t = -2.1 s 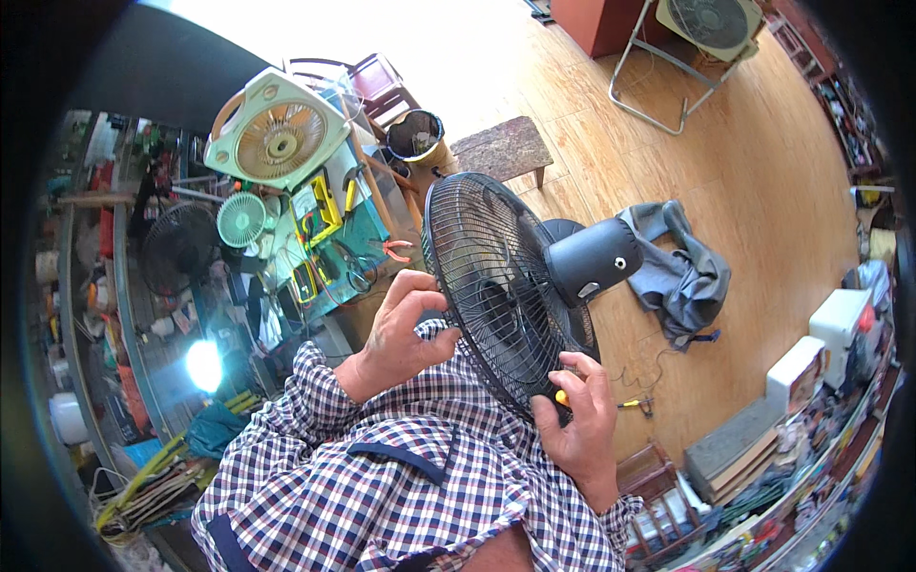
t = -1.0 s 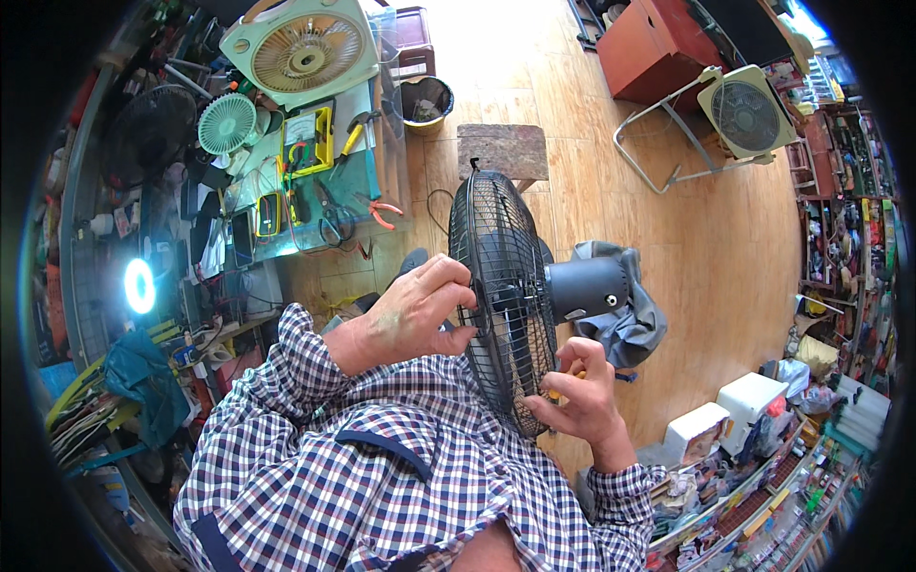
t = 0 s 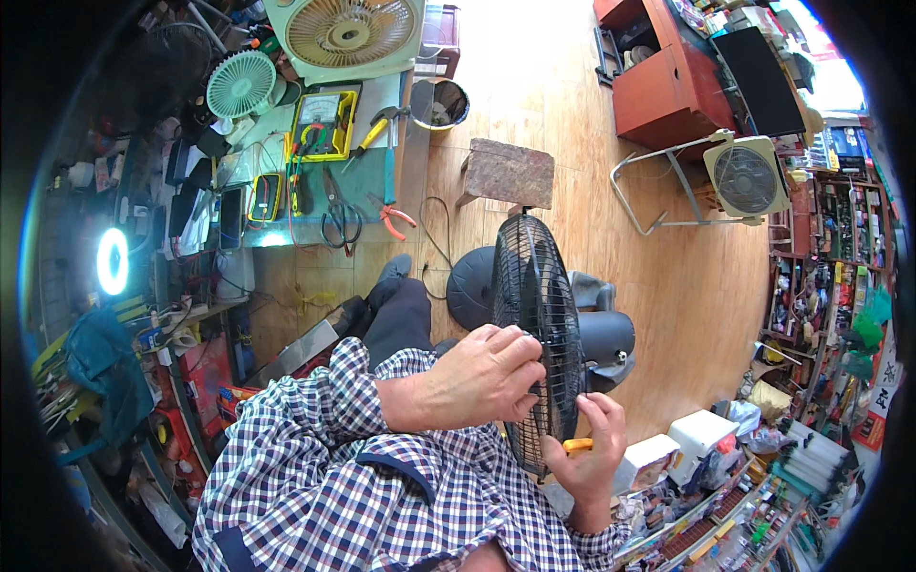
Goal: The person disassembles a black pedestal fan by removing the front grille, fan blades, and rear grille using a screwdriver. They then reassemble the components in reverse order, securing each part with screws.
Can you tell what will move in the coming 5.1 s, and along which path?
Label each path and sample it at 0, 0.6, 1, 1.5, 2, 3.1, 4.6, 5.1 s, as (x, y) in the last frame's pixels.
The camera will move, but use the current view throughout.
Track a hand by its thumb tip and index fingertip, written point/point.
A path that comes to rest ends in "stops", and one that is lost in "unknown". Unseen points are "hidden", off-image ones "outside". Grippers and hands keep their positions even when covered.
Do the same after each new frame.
black pedestal fan: (561, 335) (569, 333) (577, 338) (578, 353) (578, 355) (576, 366) (570, 353) (566, 353)
black wire front fan grille: (515, 340) (526, 334) (538, 338) (543, 358) (544, 360) (550, 389) (543, 362) (542, 361)
yellow-handled screwdriver: (577, 445) (599, 436) (604, 439) (620, 451) (635, 462) hidden hidden (625, 445)
left hand: (524, 395)/(533, 374) (496, 270)/(499, 262) (541, 232)/(546, 241) (551, 224)/(552, 232) (534, 221)/(534, 230) (533, 279)/(541, 288) (515, 263)/(516, 255) (515, 260)/(518, 257)
right hand: (540, 438)/(580, 400) (552, 451)/(607, 406) (557, 469)/(622, 404) (617, 482)/(678, 412) (608, 481)/(665, 412) (643, 484)/(693, 445) (606, 465)/(654, 415) (594, 472)/(642, 404)

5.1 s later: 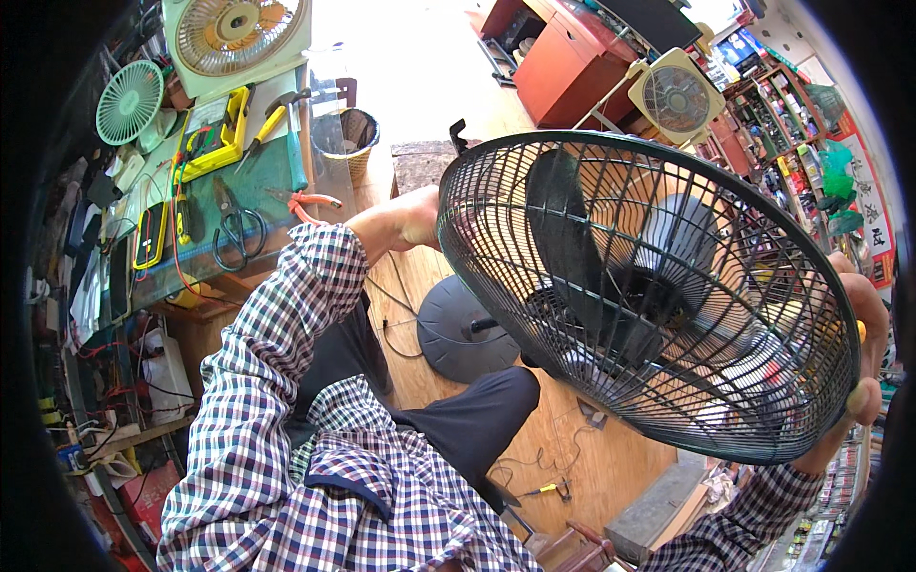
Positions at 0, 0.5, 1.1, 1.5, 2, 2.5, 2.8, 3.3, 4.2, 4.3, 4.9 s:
black pedestal fan: (644, 293) (647, 288) (609, 250) (542, 182) (457, 122) (446, 137) (434, 132) (461, 170) (609, 246) (613, 245) (630, 253)
black wire front fan grille: (608, 336) (609, 324) (611, 305) (537, 244) (398, 155) (425, 230) (422, 237) (440, 250) (590, 304) (595, 302) (617, 304)
yellow-handled screwdriver: (860, 332) (864, 305) (750, 359) (701, 374) (661, 384) (591, 393) (597, 401) (595, 399) (692, 508) (689, 512) (707, 502)
left hand: (477, 230)/(480, 227) (463, 231)/(469, 228) (406, 65)/(422, 51) outside outside outside outside outside outside outside (454, 21)/outside
right hand: (857, 419)/(821, 267) (876, 367)/(821, 244) (803, 239)/(765, 200) (790, 189)/(730, 149) (659, 368)/(643, 372) (584, 389)/(569, 384) (598, 405)/(572, 390) (580, 390)/(573, 396) (688, 484)/(707, 451) (689, 484)/(706, 453) (711, 470)/(719, 457)

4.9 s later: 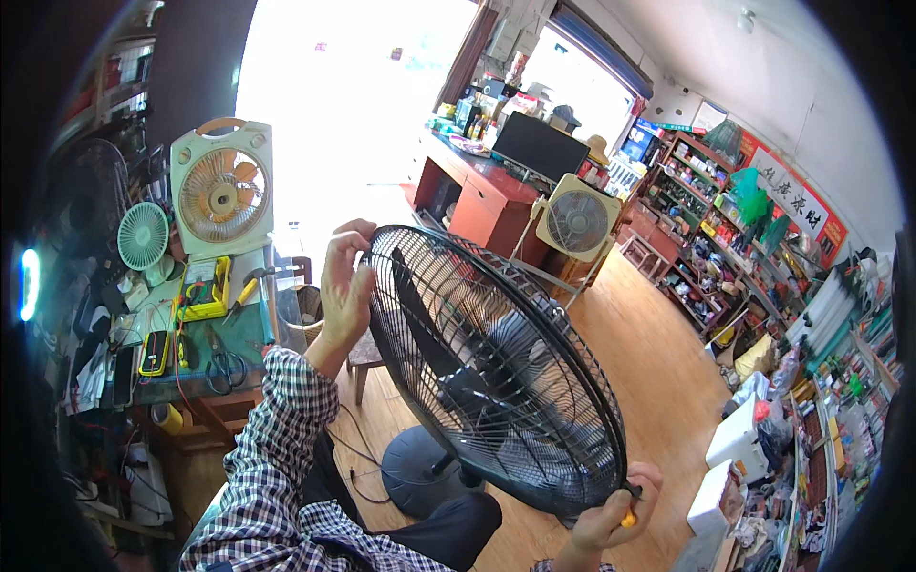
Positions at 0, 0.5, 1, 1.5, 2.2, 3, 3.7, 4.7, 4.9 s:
black pedestal fan: (494, 369) (496, 364) (497, 376) (481, 369) (485, 362) (474, 354) (469, 369) stops
black wire front fan grille: (465, 393) (470, 395) (480, 414) (489, 428) (381, 501) (406, 512) (466, 548) outside outside
yellow-handled screwdriver: (628, 518) (630, 514) (649, 505) (654, 504) (649, 497) (601, 524) outside outside outside
left hand: (366, 263)/(368, 237) (443, 338)/(423, 245) (448, 371)/(410, 292) (458, 328)/(429, 271) (357, 329)/(323, 279) (385, 546)/(351, 507) outside/(384, 541) (418, 525)/(424, 523) (401, 517)/(403, 513)
right hand: (617, 493)/(622, 482) (618, 485)/(621, 475) (630, 481)/(634, 471) (641, 480)/(638, 465) (629, 463)/(640, 457) (575, 510)/(593, 492) outside outside outside

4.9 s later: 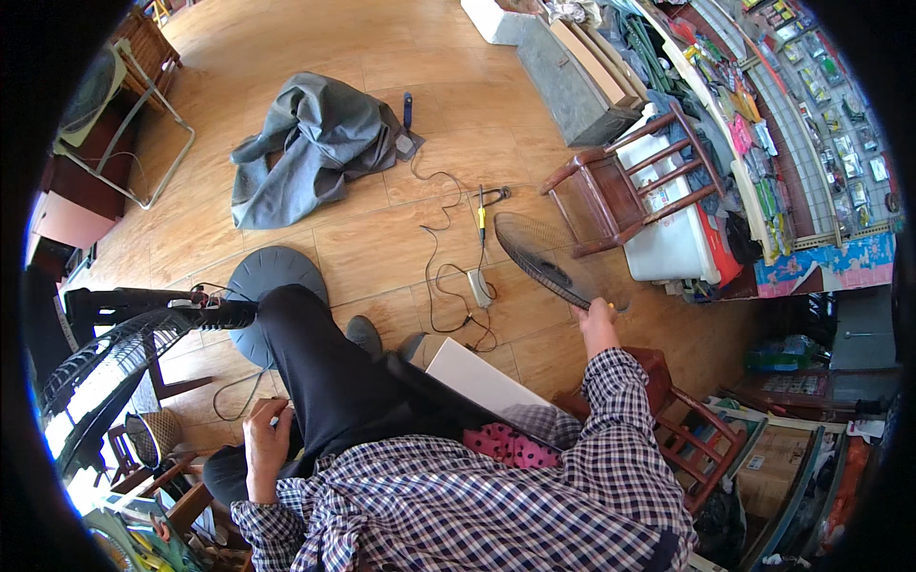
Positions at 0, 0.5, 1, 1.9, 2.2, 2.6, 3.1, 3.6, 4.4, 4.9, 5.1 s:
black wire front fan grille: (552, 267) (556, 315) (555, 318) hidden hidden hidden hidden hidden hidden hidden hidden
yellow-handled screwdriver: (613, 306) (606, 334) (600, 358) hidden hidden hidden (289, 352) (282, 358) (289, 356) (287, 368) (237, 397)
left hand: (288, 410)/(285, 405) (262, 425)/(260, 421) (253, 404)/(253, 405) (235, 371)/(235, 362) (191, 380)/(192, 368) (166, 409)/(162, 398) (150, 473)/(147, 466) (179, 540)/(181, 540) (178, 539)/(178, 540) (181, 537)/(181, 538) (159, 530)/(160, 528)
right hand: (593, 299)/(592, 299) (566, 372)/(573, 374) (587, 349)/(586, 354) (373, 165)/(379, 196) (285, 245)/(297, 262) (290, 343)/(300, 350) (287, 364)/(296, 370) (280, 371)/(289, 377) (286, 370)/(295, 375) (278, 387)/(288, 383) (228, 417)/(230, 407)

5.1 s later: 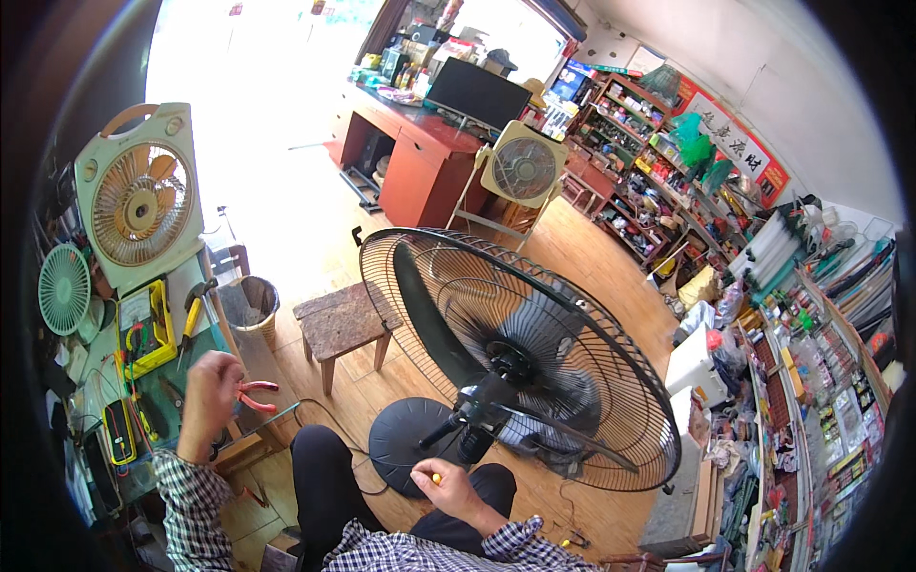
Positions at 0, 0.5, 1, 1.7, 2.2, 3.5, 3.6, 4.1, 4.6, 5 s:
yellow-handled screwdriver: (437, 478) (495, 453) (527, 471) (577, 466) (730, 425) (653, 272) (656, 270) (645, 258) (659, 260) (650, 287)
left hand: (234, 368)/(234, 368) (451, 416)/(447, 425) (495, 417)/(499, 424) (522, 403)/(531, 408) (499, 417)/(499, 418) (572, 300)/(559, 288) (572, 298)/(560, 286) (567, 290)/(553, 281) (561, 288)/(546, 280) (552, 306)/(546, 306)
right hand: (413, 473)/(415, 470) (449, 432)/(462, 415) (491, 429)/(502, 419) (537, 413)/(549, 404) (681, 368)/(690, 363) (593, 291)/(599, 289) (596, 288)/(601, 287) (591, 280)/(591, 272) (592, 287)/(595, 285) (587, 301)/(586, 285)

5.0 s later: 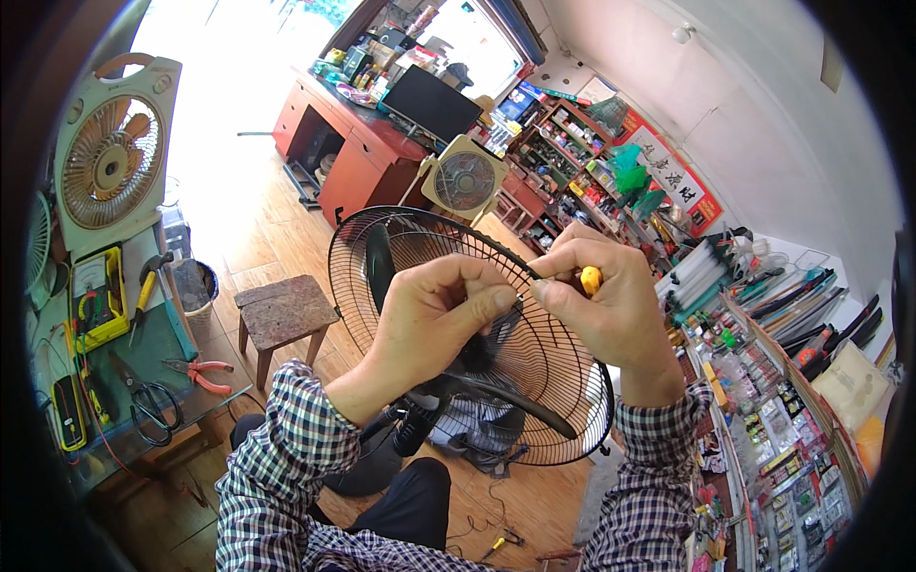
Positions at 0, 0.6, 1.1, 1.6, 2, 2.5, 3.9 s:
yellow-handled screwdriver: (590, 279) (578, 285) (581, 283) (573, 285) (558, 281) (548, 277) (539, 281)
left hand: (510, 291)/(503, 292) (434, 347)/(449, 340) (432, 353)/(447, 347) (443, 334)/(455, 331) (487, 283)/(493, 266) (485, 272)/(489, 254) (478, 268)/(471, 255)
right hand: (540, 288)/(539, 275) (531, 279)/(528, 268) (532, 278)/(531, 269) (527, 280)/(522, 268) (521, 282)/(509, 263) (512, 281)/(501, 263) (503, 278)/(493, 262)

